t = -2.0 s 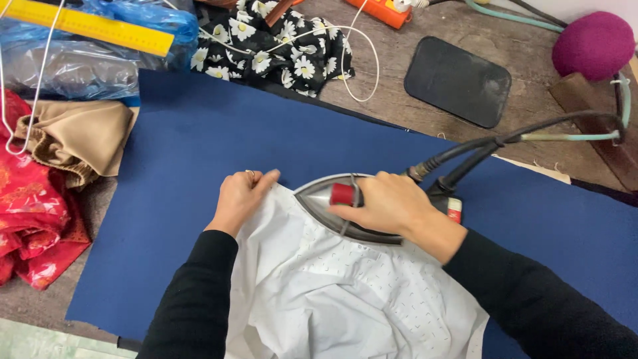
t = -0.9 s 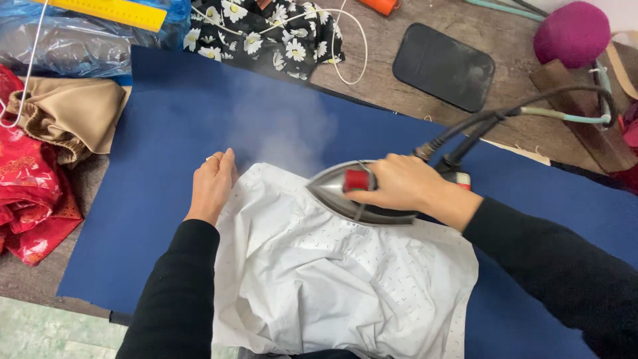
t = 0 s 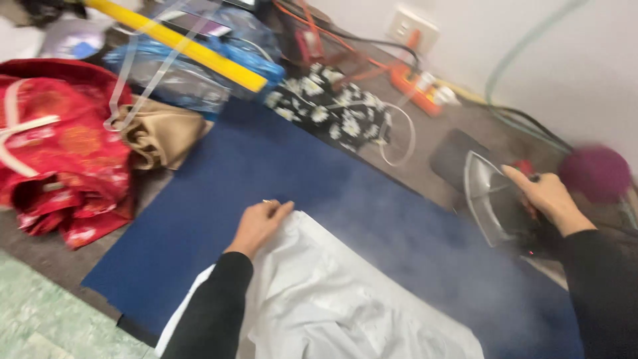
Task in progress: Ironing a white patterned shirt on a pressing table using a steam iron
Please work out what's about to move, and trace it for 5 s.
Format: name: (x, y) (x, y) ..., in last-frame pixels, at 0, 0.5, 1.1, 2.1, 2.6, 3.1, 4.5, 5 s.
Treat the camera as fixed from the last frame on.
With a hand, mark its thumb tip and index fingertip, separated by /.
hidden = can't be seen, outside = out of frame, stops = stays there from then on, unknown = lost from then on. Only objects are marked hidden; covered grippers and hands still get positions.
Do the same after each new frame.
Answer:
steam iron with black handle: (503, 202) (497, 188) (505, 196) stops
white patterned shirt: (334, 304) (339, 305) outside outside outside outside (478, 107) (389, 216)
left hand: (290, 206)/(275, 223) (291, 215)/(281, 225) (301, 303)/(310, 299) outside unknown
right hand: (501, 168)/(530, 204) (511, 158)/(518, 159) (313, 280)/(318, 271) outside outside outside (560, 245)/(563, 231) (568, 318)/(572, 323)

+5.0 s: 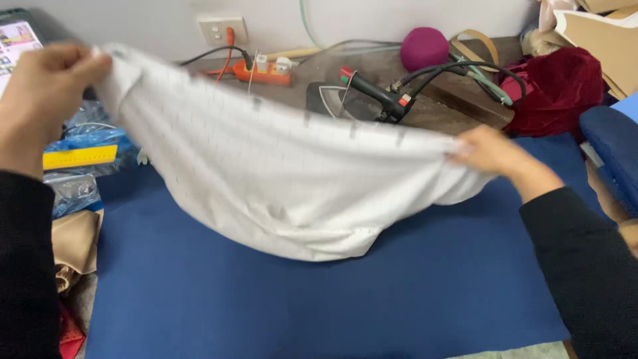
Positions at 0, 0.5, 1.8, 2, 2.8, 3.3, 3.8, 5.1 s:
white patterned shirt: (294, 175) (310, 182) (313, 254) (313, 254) (317, 209) (320, 211) (319, 213) (329, 227)
left hand: (107, 56)/(104, 77) (77, 236)/(99, 210) (172, 340)/(165, 316) (246, 282)/(249, 272) (281, 208)/(284, 197) (203, 290)/(179, 283) (213, 288)/(210, 278) (255, 305)/(265, 275)
right hand: (448, 157)/(455, 159) (581, 238)/(555, 201) (491, 269)/(491, 271) (433, 198)/(435, 212) (448, 141)/(446, 139) (499, 234)/(508, 233) (497, 248)/(501, 249) (498, 222)/(499, 219)

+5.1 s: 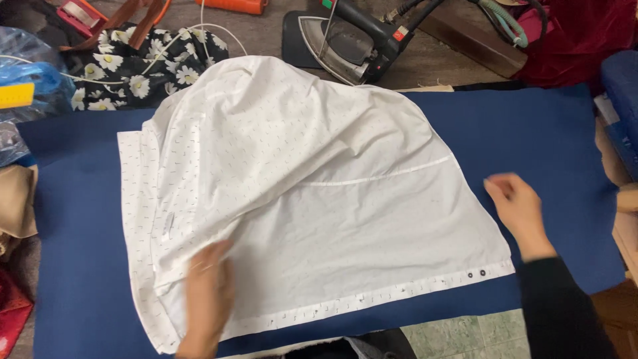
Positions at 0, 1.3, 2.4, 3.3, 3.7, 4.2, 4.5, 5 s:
left hand: (218, 273)/(228, 241) (246, 243)/(235, 215) (291, 227)/(279, 193) (280, 270)/(262, 232) (240, 274)/(202, 247) (236, 251)/(197, 223) (291, 240)/(274, 208) (303, 218)/(289, 185)
right hand: (489, 184)/(490, 181) (427, 181)/(432, 157) (426, 182)/(432, 158) (432, 215)/(438, 187) (432, 217)/(437, 191) (384, 199)/(387, 171) (369, 200)/(373, 171) (447, 176)/(451, 151)

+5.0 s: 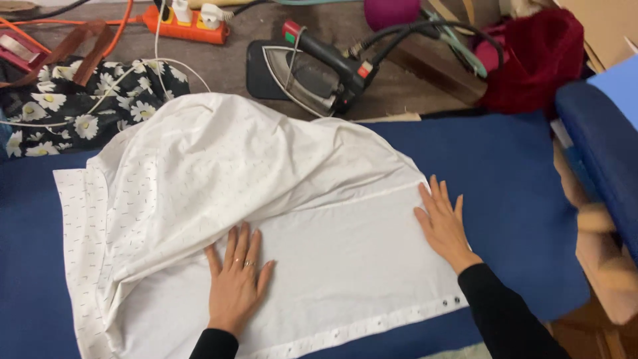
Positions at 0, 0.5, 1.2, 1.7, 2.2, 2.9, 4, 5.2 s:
steam iron with black handle: (317, 78) (317, 78) (371, 97) (411, 231) (430, 217) (374, 230) (344, 232) (420, 228)
left hand: (273, 264)/(256, 230) (267, 263)/(256, 236) (266, 263)/(256, 235) (268, 263)/(258, 236) (279, 253)/(270, 232) (289, 249)/(276, 219) (230, 286)/(220, 264) (296, 254)/(277, 224)
right hand: (419, 210)/(422, 184) (325, 53)/(325, 47) (360, 77)/(399, 93) (402, 250)/(423, 225) (422, 236)/(447, 215) (348, 249)/(375, 226) (314, 246)/(352, 233) (398, 244)/(422, 226)

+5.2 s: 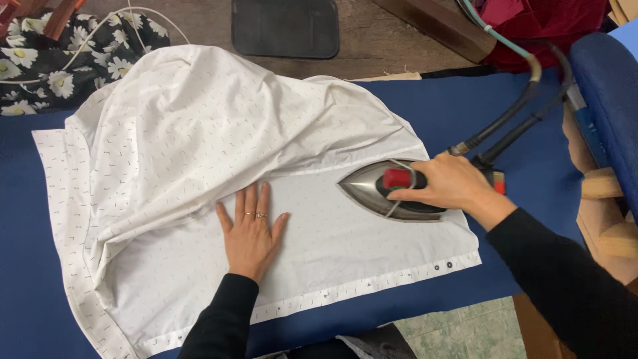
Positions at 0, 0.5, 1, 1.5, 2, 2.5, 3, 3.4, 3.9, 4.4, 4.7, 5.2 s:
steam iron with black handle: (414, 189) (321, 203) (271, 209) (349, 201) (449, 183) (413, 199) (314, 240) (323, 254) (429, 229) (475, 223) (472, 224) (461, 230)
left hand: (286, 214)/(266, 184) (253, 233)/(231, 203) (205, 260)/(178, 236) (280, 225)/(261, 193) (287, 221)/(268, 187) (260, 262)/(235, 225) (194, 274)/(165, 244) (195, 276)/(166, 245) (193, 279)/(164, 247) (192, 279)/(163, 247) (237, 262)/(215, 229) (325, 273)/(310, 232)
right hand: (388, 203)/(415, 186) (278, 220)/(319, 205) (217, 223)/(269, 207) (315, 212)/(352, 202) (424, 184)/(449, 175) (394, 219)/(423, 194) (281, 288)/(316, 252) (298, 304)/(331, 262) (419, 267)/(441, 235) (472, 253)/(478, 213) (465, 254)/(485, 222) (449, 263)/(472, 230)

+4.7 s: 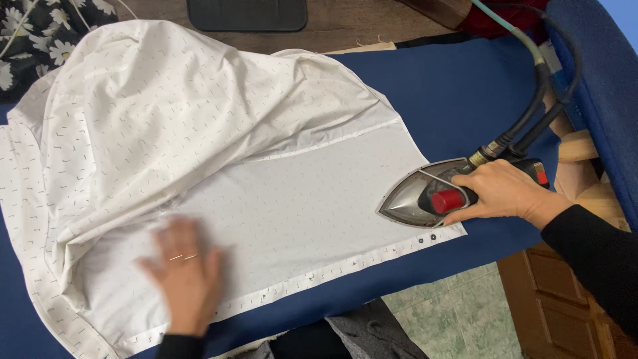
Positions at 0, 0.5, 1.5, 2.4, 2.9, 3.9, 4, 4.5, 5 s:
steam iron with black handle: (454, 193) (443, 201) (338, 239) (199, 282) (264, 262) (458, 197) (459, 196) (446, 199) (409, 206)
left hand: (217, 251)/(189, 219) (309, 254)/(290, 214) (213, 277)/(173, 247) (20, 337)/(7, 312) (148, 275)/(124, 257) (223, 254)/(198, 222) (223, 254)/(197, 222) (312, 231)/(301, 194) (290, 231)/(273, 197)
right hand: (448, 224)/(466, 191) (432, 235)/(454, 200) (317, 285)/(349, 242) (159, 346)/(199, 290) (241, 315)/(263, 265) (454, 227)/(471, 196) (455, 223)/(474, 195) (439, 231)/(461, 199) (394, 239)/(416, 204)

